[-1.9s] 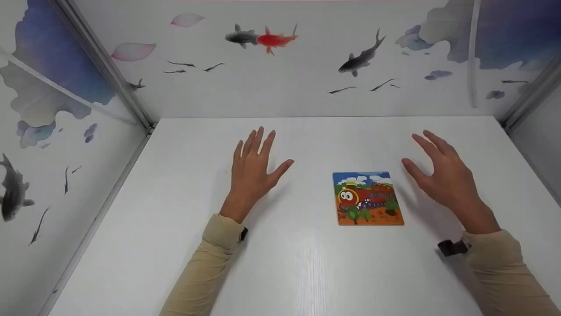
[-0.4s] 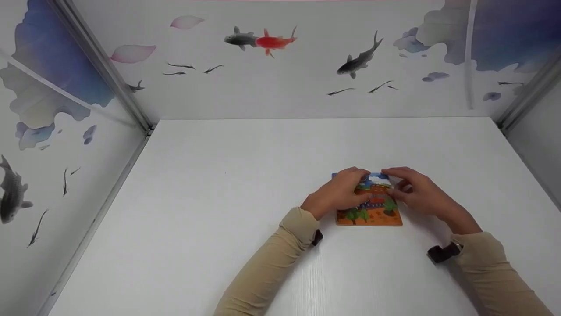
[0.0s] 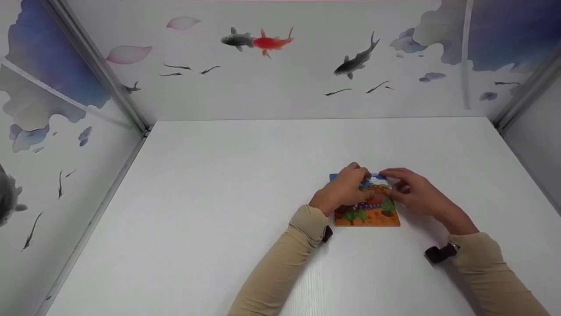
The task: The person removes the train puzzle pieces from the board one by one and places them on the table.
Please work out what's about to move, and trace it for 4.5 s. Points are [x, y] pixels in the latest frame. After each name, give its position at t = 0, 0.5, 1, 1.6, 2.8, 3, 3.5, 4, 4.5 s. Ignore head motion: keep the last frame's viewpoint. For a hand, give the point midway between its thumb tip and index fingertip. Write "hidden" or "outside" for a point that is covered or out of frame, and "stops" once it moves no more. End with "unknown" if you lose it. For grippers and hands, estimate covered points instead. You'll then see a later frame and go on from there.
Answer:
puzzle piece with cloud and red train roof: [378, 183] [378, 183] [378, 182] [381, 183] [381, 183] [380, 182] [371, 177] [340, 175] [319, 179]
left hand: [375, 187] [379, 185] [378, 185] [382, 184] [382, 183] [381, 182] [374, 177] [343, 176] [323, 180]

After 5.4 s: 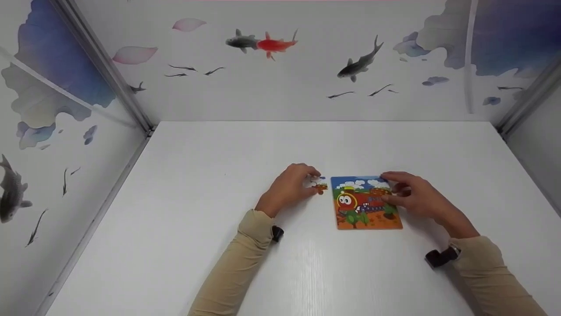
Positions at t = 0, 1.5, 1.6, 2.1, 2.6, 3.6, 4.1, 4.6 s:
left hand: [322, 184] [362, 188] stops

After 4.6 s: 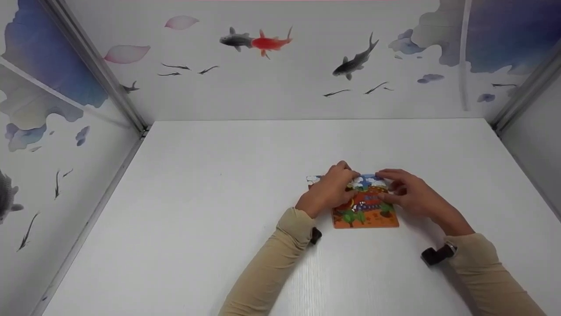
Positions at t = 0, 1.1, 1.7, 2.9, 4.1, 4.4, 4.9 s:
puzzle piece with cloud and blue sky: [360, 180] [337, 167] [311, 173] [294, 184] stops
left hand: [362, 185] [341, 169] [316, 176] [295, 185] [312, 184] [324, 186] [343, 189]

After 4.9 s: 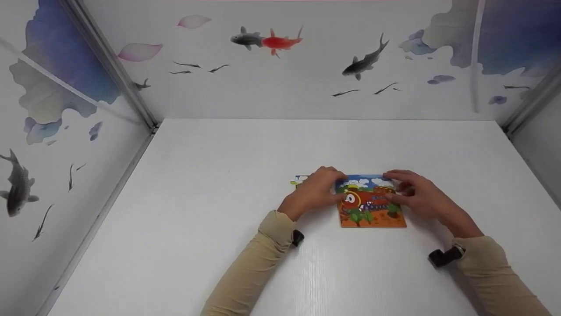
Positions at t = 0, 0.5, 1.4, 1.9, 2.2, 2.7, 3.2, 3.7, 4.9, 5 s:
puzzle piece with sky and yellow train chimney: [348, 184] [348, 184] [348, 184] [348, 184] [348, 184] [347, 182] [346, 182] [346, 178] [304, 166] [298, 167]
left hand: [350, 188] [352, 187] [355, 187] [353, 184] [353, 185] [353, 186] [353, 185] [351, 179] [305, 168] [300, 170]

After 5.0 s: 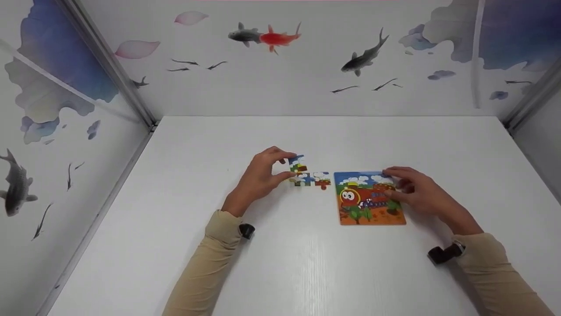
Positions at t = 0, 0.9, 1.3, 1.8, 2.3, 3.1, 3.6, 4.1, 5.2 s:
puzzle piece with sky and yellow train chimney: [297, 164] [284, 180] stops
left hand: [299, 167] [286, 181] [285, 181] [285, 180] [295, 176] [354, 198] [376, 199] [383, 198] [382, 197]

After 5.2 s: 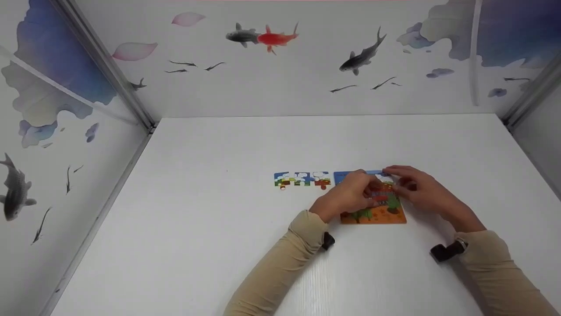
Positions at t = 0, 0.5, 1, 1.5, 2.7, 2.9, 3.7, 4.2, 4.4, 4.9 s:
puzzle piece with red train carriage: [382, 196] [382, 196] [382, 196] [382, 196] [382, 196] [382, 196] [380, 194] [378, 190] [377, 189] [371, 185]
left hand: [383, 196] [381, 195] [381, 197] [381, 197] [383, 197] [383, 197] [382, 194] [381, 190] [379, 189] [378, 185]

